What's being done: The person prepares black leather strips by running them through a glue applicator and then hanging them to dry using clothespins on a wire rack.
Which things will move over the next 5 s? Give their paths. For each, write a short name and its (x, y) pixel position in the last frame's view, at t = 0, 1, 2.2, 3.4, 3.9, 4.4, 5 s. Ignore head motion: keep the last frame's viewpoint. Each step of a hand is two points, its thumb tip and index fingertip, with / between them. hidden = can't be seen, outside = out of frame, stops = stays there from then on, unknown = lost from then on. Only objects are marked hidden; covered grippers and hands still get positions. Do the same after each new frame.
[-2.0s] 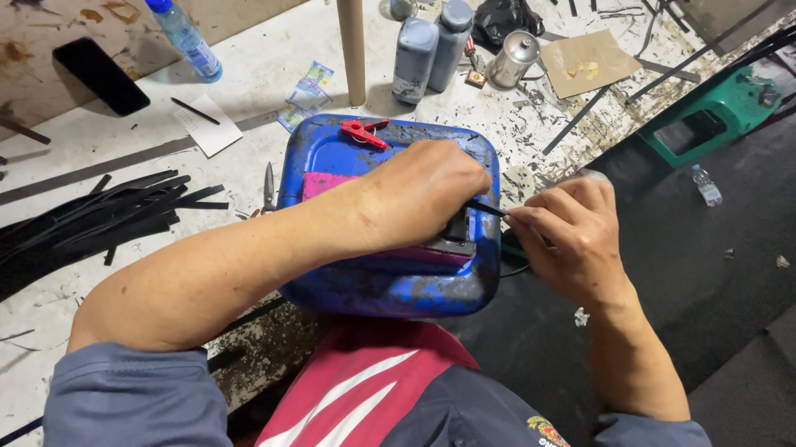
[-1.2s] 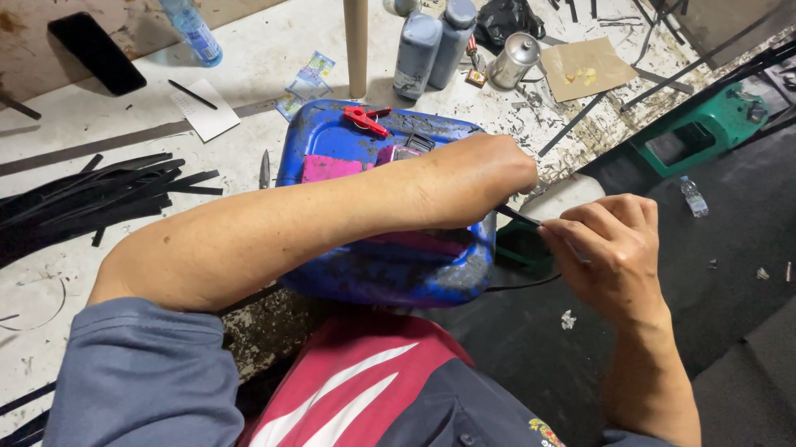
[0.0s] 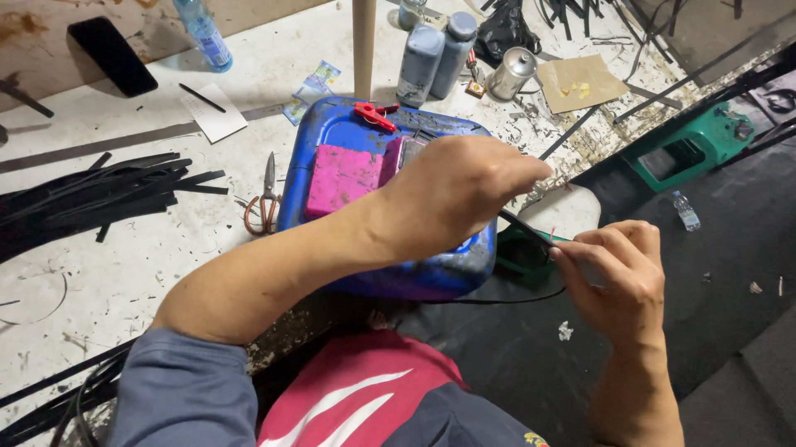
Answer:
black leather strip: (529, 231) (401, 370) outside outside outside outside outside
left hand: (506, 184)/(536, 182) (368, 368)/(370, 399) outside unknown
right hand: (554, 245)/(561, 254) (424, 370)/(437, 375) outside outside outside outside outside

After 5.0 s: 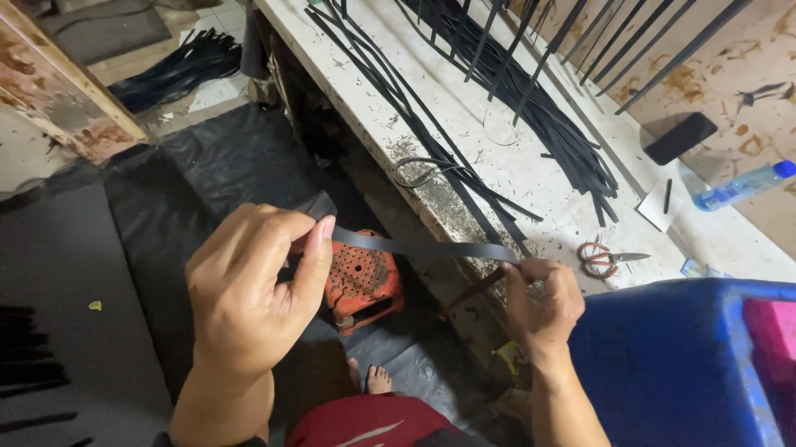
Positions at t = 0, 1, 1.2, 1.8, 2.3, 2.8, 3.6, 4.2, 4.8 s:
black leather strip: (448, 250) (436, 36) outside hidden hidden hidden hidden hidden hidden
left hand: (323, 217)/(312, 242) (340, 27)/(338, 37) outside unknown
right hand: (511, 262)/(524, 274) (571, 131)/(589, 137) (562, 43)/(572, 56) outside outside outside unknown

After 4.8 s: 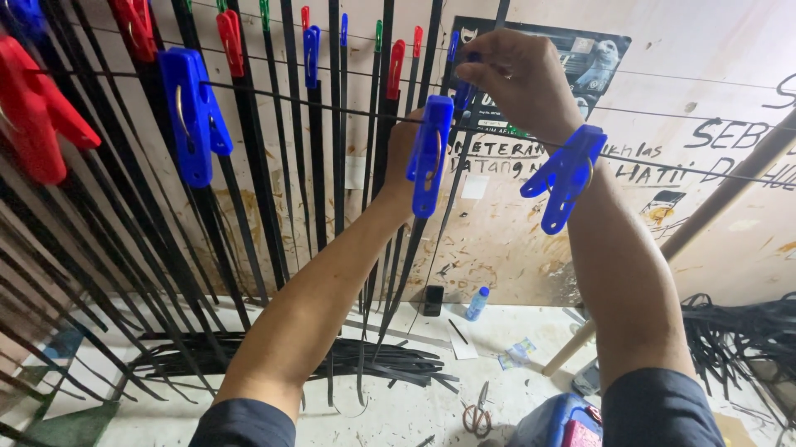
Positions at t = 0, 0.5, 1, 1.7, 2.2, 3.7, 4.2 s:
black leather strip: (404, 273) (424, 265) (433, 283) (418, 292) (418, 292) (418, 292) hidden
left hand: (441, 116)/(446, 139) (444, 120)/(451, 136) (436, 131)/(432, 149) (432, 224)/(435, 198) (398, 339)/(404, 308) (350, 441)/(353, 409) outside/(363, 433)
right hand: (459, 68)/(461, 55) (460, 54)/(455, 42) (468, 48)/(460, 48) (463, 174)/(460, 170) (437, 317)/(443, 319) (385, 439)/(380, 437) outside

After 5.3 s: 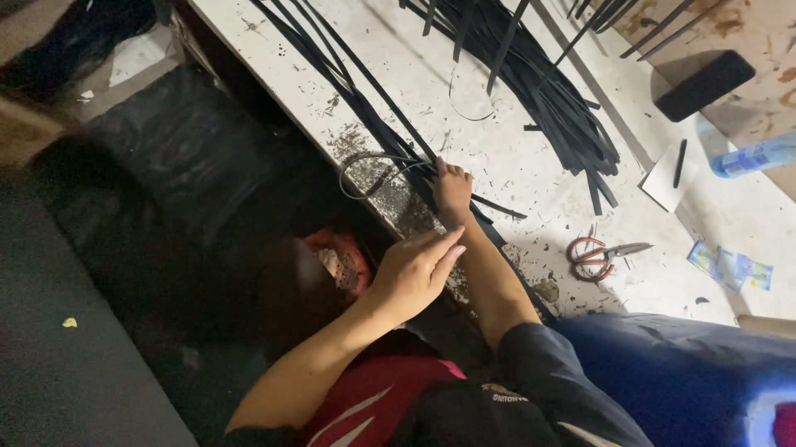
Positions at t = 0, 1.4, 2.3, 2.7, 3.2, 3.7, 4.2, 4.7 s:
black leather strip: (404, 164) (527, 221) (549, 307) (562, 329) (587, 316) (596, 322) (598, 316) (638, 350)
left hand: (462, 249)/(469, 229) (524, 250)/(532, 237) (548, 291)/(555, 289) (556, 313)/(565, 313) (553, 292)/(569, 294) (576, 319)/(599, 322) (586, 319)/(616, 319) (609, 347)/(619, 350)
right hand: (437, 180)/(441, 159) (549, 218)/(580, 194) (546, 326)/(561, 304) (572, 356)/(583, 336) (649, 391)/(673, 391) (698, 391)/(784, 416) (697, 375)/(746, 384) (697, 371)/(786, 349)

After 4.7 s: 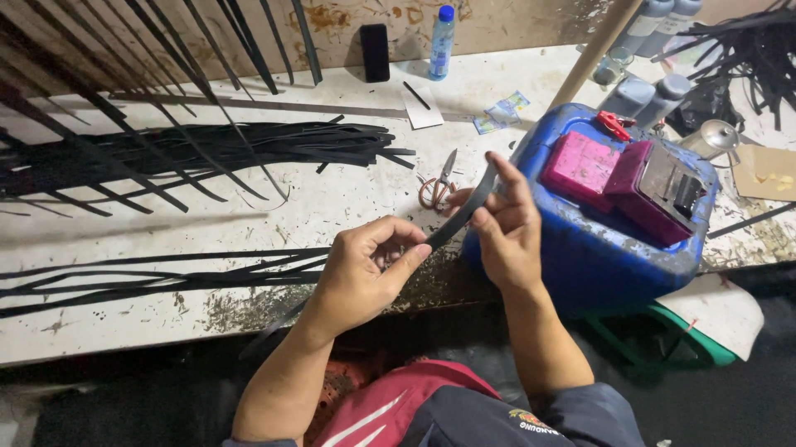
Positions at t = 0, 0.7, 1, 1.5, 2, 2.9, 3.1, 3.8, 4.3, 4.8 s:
black leather strip: (442, 235) (459, 214) (545, 222) (679, 184) (710, 188) (662, 165) (663, 164) (671, 172) (685, 189) (691, 197)
left hand: (423, 253)/(427, 249) (436, 213)/(437, 224) (523, 207)/(525, 227) (654, 179)/(655, 181) (686, 182)/(688, 186) (644, 153)/(649, 152) (644, 153)/(651, 151) (651, 157)/(655, 162) (663, 168)/(658, 179) (664, 187)/(660, 195)
right hand: (475, 211)/(493, 155) (522, 207)/(525, 202) (611, 222)/(608, 221) (723, 192)/(722, 181) (748, 202)/(739, 189) (690, 183)/(684, 174) (689, 183)/(682, 174) (697, 193)/(693, 185) (710, 211)/(711, 205) (711, 203)/(712, 199)

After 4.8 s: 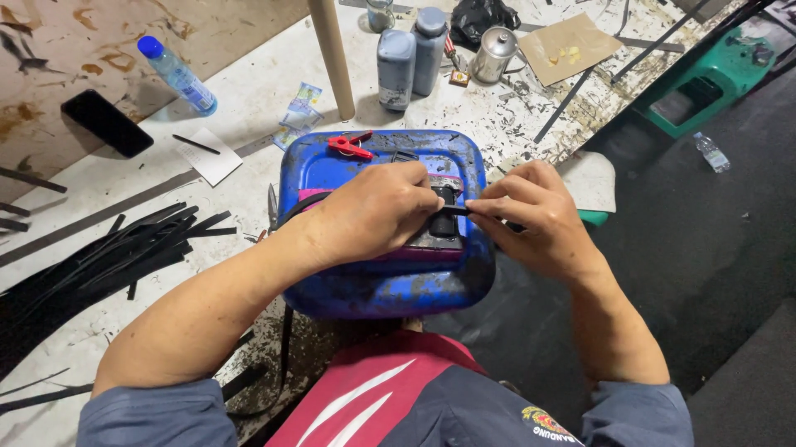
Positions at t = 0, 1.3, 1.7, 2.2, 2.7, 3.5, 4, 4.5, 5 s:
right hand: (471, 210)/(468, 208) (467, 209)/(468, 214) (461, 211)/(462, 214) (470, 214)/(470, 214) (480, 217)/(482, 218) (461, 215)/(465, 217) (482, 216)/(483, 218) (482, 219)/(483, 218) (464, 213)/(464, 209)

